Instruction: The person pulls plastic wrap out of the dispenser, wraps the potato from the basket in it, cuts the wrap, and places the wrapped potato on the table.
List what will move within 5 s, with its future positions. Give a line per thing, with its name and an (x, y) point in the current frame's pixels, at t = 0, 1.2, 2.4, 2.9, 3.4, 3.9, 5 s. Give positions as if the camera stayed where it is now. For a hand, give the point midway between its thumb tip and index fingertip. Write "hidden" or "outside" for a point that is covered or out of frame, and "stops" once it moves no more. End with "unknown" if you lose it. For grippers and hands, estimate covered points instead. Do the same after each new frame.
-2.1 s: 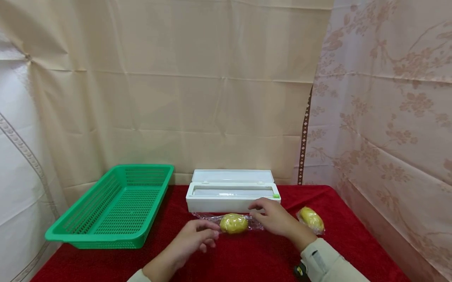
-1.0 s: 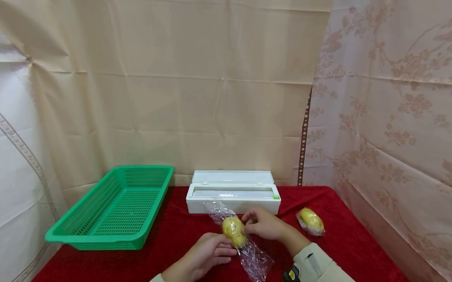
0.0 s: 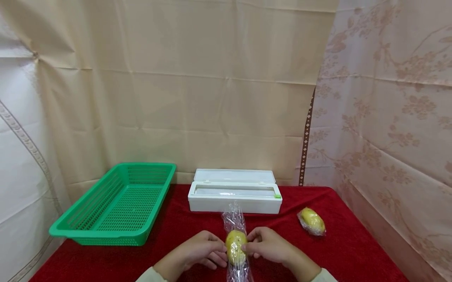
left hand: (228, 250) (233, 255) (236, 252) (235, 244) (233, 242) (230, 239) (232, 238)
right hand: (246, 245) (248, 258) (249, 256) (244, 245) (245, 237) stops

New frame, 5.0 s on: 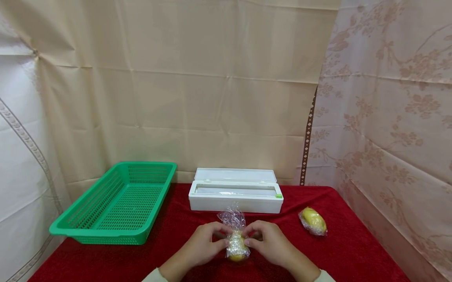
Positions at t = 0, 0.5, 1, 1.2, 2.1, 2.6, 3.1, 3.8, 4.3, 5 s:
left hand: (233, 238) (233, 240) (232, 242) (232, 242) (232, 249) (233, 248) (230, 248) (238, 257) (234, 252) (231, 245)
right hand: (243, 238) (244, 240) (246, 245) (243, 242) (242, 243) (243, 245) (248, 240) (249, 240) (253, 239) (253, 244)

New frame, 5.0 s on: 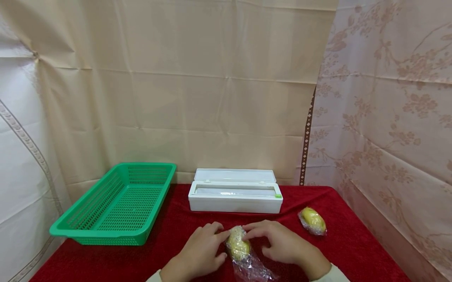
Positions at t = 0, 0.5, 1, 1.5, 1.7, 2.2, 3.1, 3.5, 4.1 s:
left hand: (230, 245) (233, 249) (236, 252) (237, 248) (236, 248) (233, 242) (227, 242) (231, 239) (233, 242)
right hand: (253, 244) (245, 250) (245, 250) (248, 247) (246, 245) (245, 243) (247, 239) (246, 240) (242, 240)

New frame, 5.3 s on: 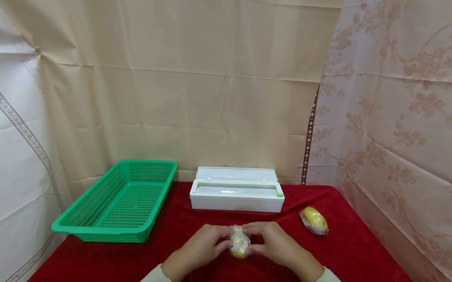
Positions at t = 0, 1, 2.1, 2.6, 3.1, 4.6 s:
yellow potato in plastic wrap: (239, 243) (237, 235) (240, 243) (239, 248) (238, 248) (276, 209)
left hand: (236, 239) (234, 232) (236, 235) (236, 255) (236, 257) (267, 215)
right hand: (243, 240) (241, 231) (240, 233) (241, 248) (242, 251) (278, 204)

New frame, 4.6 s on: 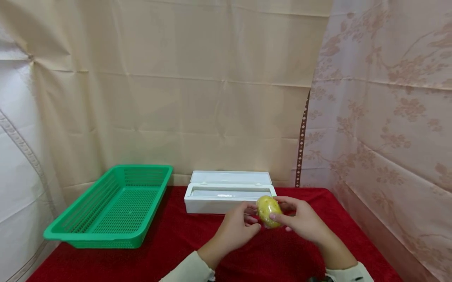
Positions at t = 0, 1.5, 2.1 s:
yellow potato in plastic wrap: (269, 211) (329, 208) hidden
left hand: (261, 217) (298, 231) unknown
right hand: (271, 207) (333, 202) unknown

